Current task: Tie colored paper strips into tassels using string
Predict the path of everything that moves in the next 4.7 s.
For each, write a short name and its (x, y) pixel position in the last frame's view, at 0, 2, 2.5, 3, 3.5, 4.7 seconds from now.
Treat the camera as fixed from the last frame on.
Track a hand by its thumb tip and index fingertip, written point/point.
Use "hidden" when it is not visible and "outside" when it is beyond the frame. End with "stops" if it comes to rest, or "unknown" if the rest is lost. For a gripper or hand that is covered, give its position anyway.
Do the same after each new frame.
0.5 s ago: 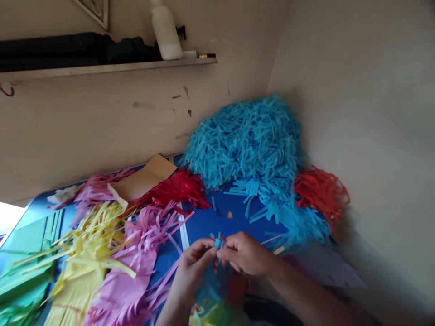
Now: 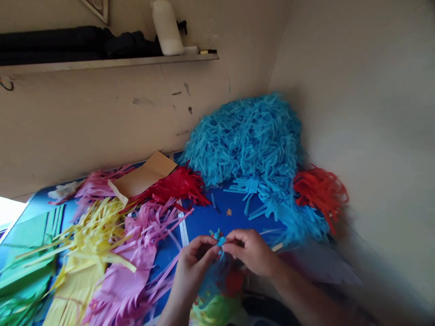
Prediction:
blue paper tassel: (215, 270) (209, 252) stops
red fringed paper sheet: (174, 186) (174, 186) (169, 186) (169, 184) (162, 171) (143, 158)
left hand: (219, 245)/(214, 245) (237, 291)/(241, 279) (172, 185)/(169, 181) (166, 171)/(164, 170) (155, 160)/(154, 159) (102, 112)/(104, 118)

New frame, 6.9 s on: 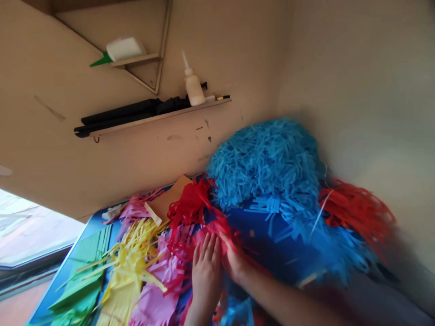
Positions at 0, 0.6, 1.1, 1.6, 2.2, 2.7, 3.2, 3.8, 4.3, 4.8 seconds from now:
red fringed paper sheet: (216, 237) (234, 249) (235, 244) (231, 241) (230, 241) (229, 241) (229, 237) stops
left hand: (214, 260)/(223, 236) (226, 265)/(237, 250) (227, 264)/(235, 247) (217, 248)/(220, 251) (217, 246)/(215, 246) (217, 245)/(214, 245) (223, 257)/(227, 244) (221, 250)/(220, 248) (219, 247)/(222, 249) (217, 238)/(215, 246)
right hand: (221, 232)/(214, 232) (290, 198)/(298, 189) (246, 239)/(242, 224) (241, 231)/(241, 233) (238, 230)/(242, 232) (237, 230)/(242, 232) (245, 245)/(235, 241) (240, 245)/(237, 238) (241, 236)/(239, 237) (237, 228)/(241, 231)

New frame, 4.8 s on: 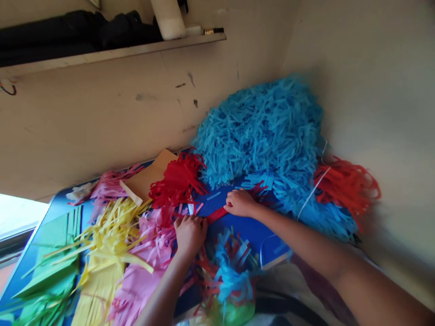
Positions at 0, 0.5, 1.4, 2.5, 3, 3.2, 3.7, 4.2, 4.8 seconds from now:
red fringed paper sheet: (216, 216) (217, 213) (213, 215) (215, 215) (215, 212) (213, 215) (216, 215) (216, 218) (210, 226)
left hand: (204, 218)/(202, 226) (205, 216)/(201, 222) (208, 220)/(211, 221) (206, 220)/(213, 220) (210, 216)/(212, 216) (211, 217)/(213, 219) (206, 219)/(206, 220) (212, 219)/(216, 221) (201, 226)/(209, 225)
right hand: (226, 206)/(230, 209) (228, 203)/(236, 204) (220, 213)/(221, 215) (224, 211)/(225, 212) (221, 208)/(223, 208) (216, 212)/(216, 212) (227, 209)/(230, 208) (224, 210)/(223, 212) (209, 222)/(209, 225)

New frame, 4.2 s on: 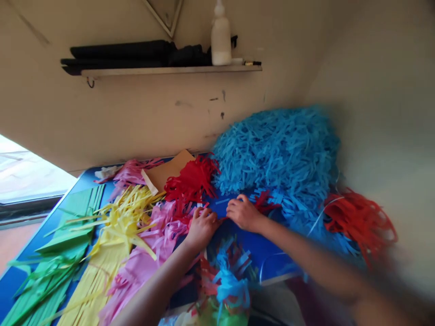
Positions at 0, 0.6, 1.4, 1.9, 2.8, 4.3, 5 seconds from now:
red fringed paper sheet: (222, 220) (221, 221) (224, 259) (192, 252) (224, 248) (229, 250) (229, 246)
left hand: (218, 220)/(221, 223) (214, 220)/(220, 221) (217, 241)/(223, 237) (192, 232)/(189, 233) (224, 241)/(226, 244) (226, 243)/(230, 244) (229, 243)/(233, 244)
right hand: (230, 215)/(229, 216) (221, 219)/(219, 222) (217, 240)/(220, 232) (243, 193)/(240, 192) (229, 236)/(230, 234) (232, 238)/(229, 239) (234, 238)/(231, 240)

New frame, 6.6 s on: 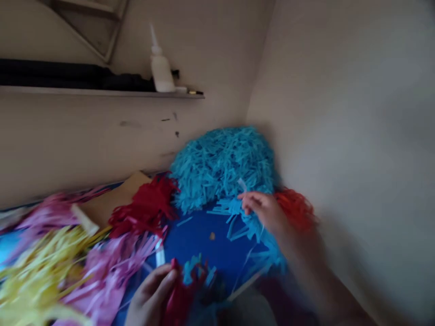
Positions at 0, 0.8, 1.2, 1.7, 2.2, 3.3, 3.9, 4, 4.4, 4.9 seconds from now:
red fringed paper sheet: (180, 292) outside (177, 323) (163, 299) (176, 323) stops
pink fringed paper sheet: (102, 281) (102, 281) (102, 281) (102, 281) (102, 281) outside outside outside outside outside
white string: (255, 240) (221, 257) (226, 255) (248, 243) (261, 236) stops
left hand: (175, 277)/(173, 273) (167, 290)/(167, 287) (181, 284)/(178, 289) (206, 301)/(214, 302) outside/(105, 322) (113, 320)/(108, 319) (101, 317)/(101, 318) (91, 321)/(94, 322) outside outside
right hand: (242, 197)/(237, 199) (173, 285)/(173, 294) (186, 265)/(188, 274) unknown

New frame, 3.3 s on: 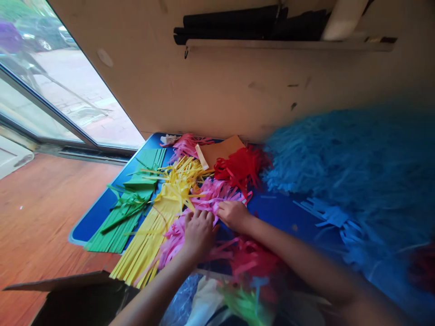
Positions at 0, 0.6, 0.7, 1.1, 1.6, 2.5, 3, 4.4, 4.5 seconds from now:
pink fringed paper sheet: (197, 217) (200, 218) (200, 217) (199, 221) (190, 221) (293, 189) (303, 222) (282, 217) (285, 217)
left hand: (217, 223)/(213, 220) (212, 216)/(209, 217) (208, 215)/(207, 217) (187, 200)/(185, 204) (162, 194)/(161, 194) (256, 194)/(266, 187) (272, 214)/(282, 214) (243, 220)/(254, 214) (250, 223)/(261, 214)
right hand: (217, 214)/(219, 215) (216, 212)/(217, 212) (215, 214)/(214, 214) (200, 244)/(204, 224) (199, 248)/(199, 224) (264, 189)/(255, 187) (368, 216)/(370, 205) (289, 229)/(278, 225) (288, 228)/(279, 225)

